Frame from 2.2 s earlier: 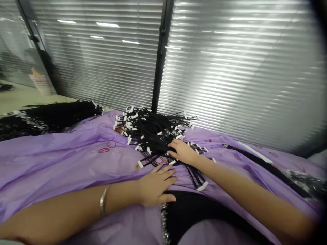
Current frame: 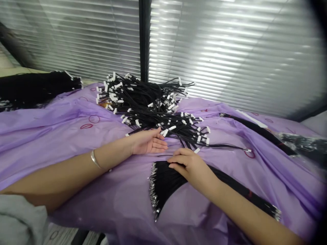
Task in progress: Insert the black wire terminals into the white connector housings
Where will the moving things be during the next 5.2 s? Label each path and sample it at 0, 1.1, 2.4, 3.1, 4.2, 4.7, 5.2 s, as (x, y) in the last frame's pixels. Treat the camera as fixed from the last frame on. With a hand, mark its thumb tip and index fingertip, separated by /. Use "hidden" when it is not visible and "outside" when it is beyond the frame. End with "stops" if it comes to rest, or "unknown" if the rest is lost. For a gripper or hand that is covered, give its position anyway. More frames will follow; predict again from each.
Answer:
black wire harness with white connectors: (212, 146) (212, 147) (202, 157) (202, 156) (201, 157) (200, 153) (200, 157)
left hand: (162, 128)/(163, 139) (170, 137)/(168, 134) (164, 167)/(165, 162) (166, 169)/(168, 166) stops
right hand: (171, 164)/(167, 162) (170, 165)/(168, 167) (175, 169)/(177, 176) (174, 171)/(175, 178) stops

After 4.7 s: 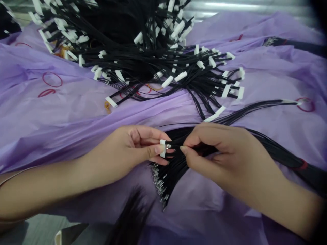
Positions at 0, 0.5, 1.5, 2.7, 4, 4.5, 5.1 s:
black wire harness with white connectors: (232, 117) (233, 130) (239, 130) (235, 134) (230, 126) stops
left hand: (170, 149)/(176, 145) (170, 151)/(176, 145) (171, 152)/(175, 150) (170, 151)/(173, 146) (162, 136)/(166, 132) (163, 140)/(166, 135) (165, 142)/(170, 135)
right hand: (187, 150)/(191, 160) (186, 151)/(188, 162) (186, 153)/(191, 165) (178, 147)/(177, 158) (173, 162)/(171, 167) (192, 149)/(199, 160) (190, 148)/(197, 161)

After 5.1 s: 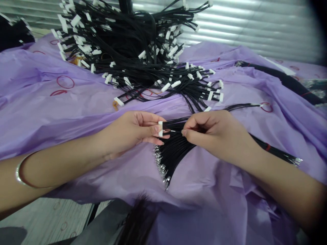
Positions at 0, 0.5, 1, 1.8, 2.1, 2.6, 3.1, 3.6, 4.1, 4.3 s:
right hand: (185, 133)/(192, 141) (178, 136)/(180, 142) (176, 133)/(177, 140) (171, 136)/(171, 140) (170, 135)/(169, 137) (172, 149)/(171, 149) (180, 138)/(176, 143) (185, 133)/(183, 140) (177, 132)/(176, 139) (178, 137)/(175, 139)

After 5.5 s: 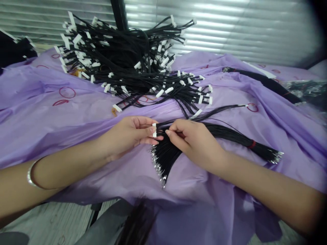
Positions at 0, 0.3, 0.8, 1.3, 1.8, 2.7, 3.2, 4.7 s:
black wire harness with white connectors: (202, 117) (204, 115) (206, 113) (216, 114) (212, 104) hidden hidden hidden
black wire harness with white connectors: hidden hidden hidden hidden hidden (228, 107) (210, 115) (204, 124)
left hand: (159, 130)/(160, 129) (159, 130)/(161, 128) (158, 127)/(160, 126) (168, 114)/(168, 115) (163, 105)/(163, 101) (183, 69)/(182, 72) (161, 101)/(161, 100) (163, 130)/(167, 127)
right hand: (170, 133)/(173, 139) (168, 134)/(168, 137) (166, 131)/(165, 130) (193, 115)/(184, 112) (173, 135)/(163, 132) (175, 128)/(173, 128) (172, 130)/(170, 134) (178, 132)/(180, 140)

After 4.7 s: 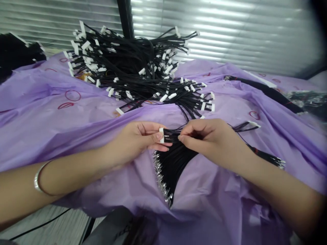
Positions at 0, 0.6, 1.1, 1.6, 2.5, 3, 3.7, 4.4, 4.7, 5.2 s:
left hand: (167, 136)/(172, 133) (171, 138)/(172, 135) (171, 141)/(172, 137) (171, 142)/(173, 137) (170, 140)/(168, 136) (171, 141)/(169, 138) (170, 143)/(170, 140) (168, 138)/(169, 135) (171, 142)/(173, 138) (170, 142)/(173, 139)
right hand: (183, 138)/(184, 147) (188, 142)/(187, 149) (185, 143)/(184, 148) (185, 142)/(182, 148) (181, 142)/(182, 150) (180, 141)/(180, 148) (177, 144)/(179, 150) (194, 124)/(191, 126) (179, 139)/(179, 144) (180, 138)/(179, 140)

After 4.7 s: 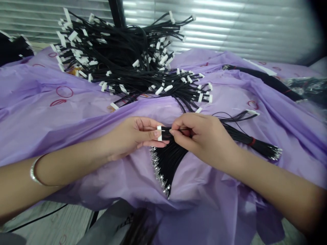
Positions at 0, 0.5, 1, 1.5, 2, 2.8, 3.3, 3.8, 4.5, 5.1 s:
black wire harness with white connectors: (209, 123) (209, 123) (212, 121) (204, 118) (204, 118) (207, 120) stops
left hand: (166, 134)/(168, 131) (165, 135)/(168, 132) (166, 136)/(167, 134) (158, 123)/(158, 121) (160, 125)/(161, 121) (163, 130)/(167, 126) stops
right hand: (175, 132)/(175, 136) (175, 130)/(174, 132) (172, 131)/(171, 132) (166, 148)/(167, 151) (171, 140)/(172, 143) (177, 130)/(179, 136) (177, 127)/(179, 134) (177, 127)/(179, 134) (178, 127)/(180, 134) (176, 127)/(177, 133)

